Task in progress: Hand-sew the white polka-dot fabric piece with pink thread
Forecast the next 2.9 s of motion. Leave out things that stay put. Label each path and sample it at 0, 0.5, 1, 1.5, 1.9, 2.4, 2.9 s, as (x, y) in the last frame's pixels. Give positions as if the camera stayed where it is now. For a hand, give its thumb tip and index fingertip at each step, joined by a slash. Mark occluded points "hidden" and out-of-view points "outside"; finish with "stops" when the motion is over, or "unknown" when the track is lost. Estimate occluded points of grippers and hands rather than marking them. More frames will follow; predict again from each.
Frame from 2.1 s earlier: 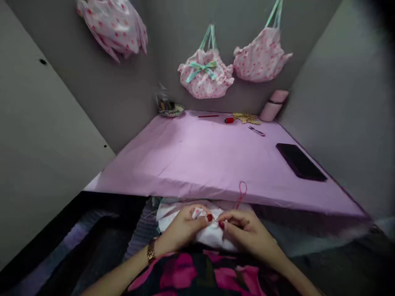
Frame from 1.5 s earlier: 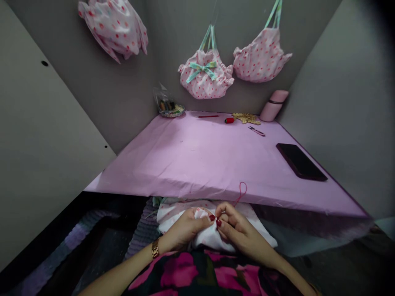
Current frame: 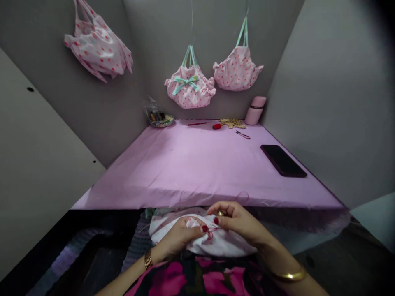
white polka-dot fabric: (215, 241) (209, 244) (216, 234) (215, 233) (200, 236) (200, 236) (203, 239)
needle with pink thread: (241, 199) (211, 233) (227, 195) (232, 192) (230, 195) stops
left hand: (209, 228)/(211, 232) (207, 227)/(208, 232) (206, 228)/(207, 232) (206, 227)/(206, 231) (202, 222)/(201, 225) (202, 221)/(202, 226) (205, 226)/(203, 229)
right hand: (210, 220)/(207, 216) (208, 226)/(212, 232) (232, 179)/(231, 184) (243, 171)/(244, 173) (201, 235)/(205, 236) (207, 229)/(214, 238) (208, 221)/(208, 223)

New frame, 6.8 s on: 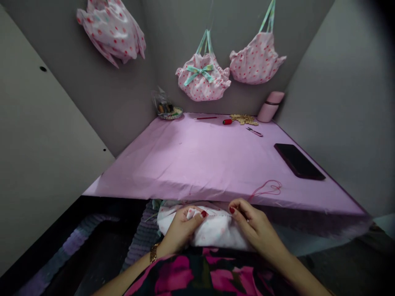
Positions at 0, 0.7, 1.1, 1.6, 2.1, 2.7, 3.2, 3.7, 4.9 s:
white polka-dot fabric: (214, 229) (210, 229) (208, 230) (208, 230) (207, 232) (207, 233) (207, 232) (207, 233) (217, 200)
left hand: (207, 212)/(205, 217) (207, 213)/(205, 218) (206, 213)/(205, 218) (207, 214)/(205, 220) (208, 217)/(207, 220) (207, 219)/(207, 222) (208, 216)/(207, 219) (209, 217)/(207, 220) (221, 174)/(215, 178)
right hand: (231, 209)/(229, 214) (225, 218)/(217, 222) (220, 222)/(207, 222) (218, 224)/(205, 222) (216, 223)/(208, 220) (217, 222)/(212, 227) (215, 221)/(211, 224) (215, 222)/(209, 223) (220, 169)/(218, 171)

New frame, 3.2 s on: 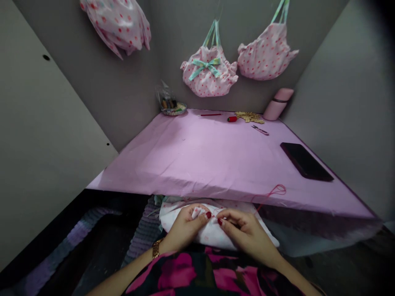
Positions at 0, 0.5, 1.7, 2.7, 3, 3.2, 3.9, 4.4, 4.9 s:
white polka-dot fabric: (211, 230) (211, 231) (221, 198) (228, 201) (228, 200) (227, 199) (227, 200) (224, 198) (223, 196)
needle with pink thread: (271, 192) (271, 192) (279, 191) (271, 183) (268, 181) (273, 178) (270, 161) (265, 173) (275, 178)
left hand: (212, 214)/(211, 217) (214, 215)/(211, 218) (226, 172)/(220, 176) (223, 171)/(224, 176) (224, 170)/(223, 176) (223, 169)/(223, 174) (223, 170)/(222, 175) (222, 169)/(220, 173) (220, 169)/(217, 175)
right hand: (220, 220)/(214, 222) (219, 220)/(213, 221) (226, 167)/(223, 169) unknown

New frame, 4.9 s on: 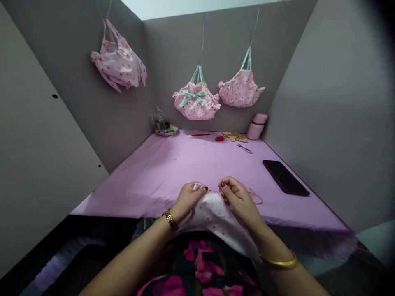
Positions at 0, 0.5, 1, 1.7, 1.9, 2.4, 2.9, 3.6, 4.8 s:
needle with pink thread: (254, 196) (246, 201) (245, 201) (245, 201) (245, 202) (245, 201) (245, 201) (244, 200) (236, 171)
right hand: (220, 185)/(218, 188) (214, 190)/(212, 194) (214, 194)/(208, 193) (213, 195)/(207, 193) (214, 194)/(207, 193) (213, 194)/(208, 194) (213, 195)/(208, 194) (212, 194)/(209, 196) (284, 132)/(277, 133)

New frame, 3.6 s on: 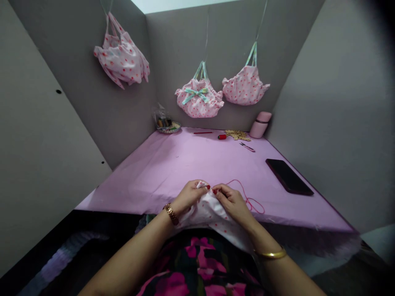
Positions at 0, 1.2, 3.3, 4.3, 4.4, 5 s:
needle with pink thread: (248, 199) (239, 170) (242, 174) (233, 177) stops
left hand: (210, 189)/(210, 191) (207, 188)/(207, 190) (203, 186)/(201, 190) (203, 183)/(196, 185) (203, 184)/(195, 185) (203, 184)/(199, 190)
right hand: (215, 192)/(212, 193) (290, 130)/(282, 131) (245, 156)/(245, 155) (207, 187)/(210, 192) (207, 187)/(209, 192) (211, 183)/(212, 186)

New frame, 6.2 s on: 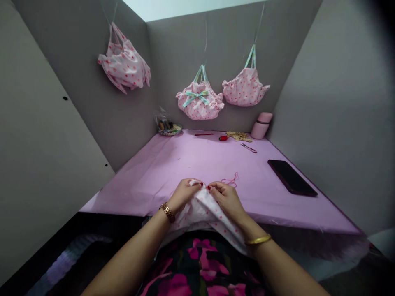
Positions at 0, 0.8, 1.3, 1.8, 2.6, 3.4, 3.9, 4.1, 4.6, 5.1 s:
left hand: (204, 186)/(204, 189) (204, 186)/(204, 190) (203, 187)/(205, 188) (203, 187)/(204, 187) (203, 187)/(205, 188) (204, 189)/(206, 190) (205, 189)/(206, 192) (207, 190)/(208, 193) stops

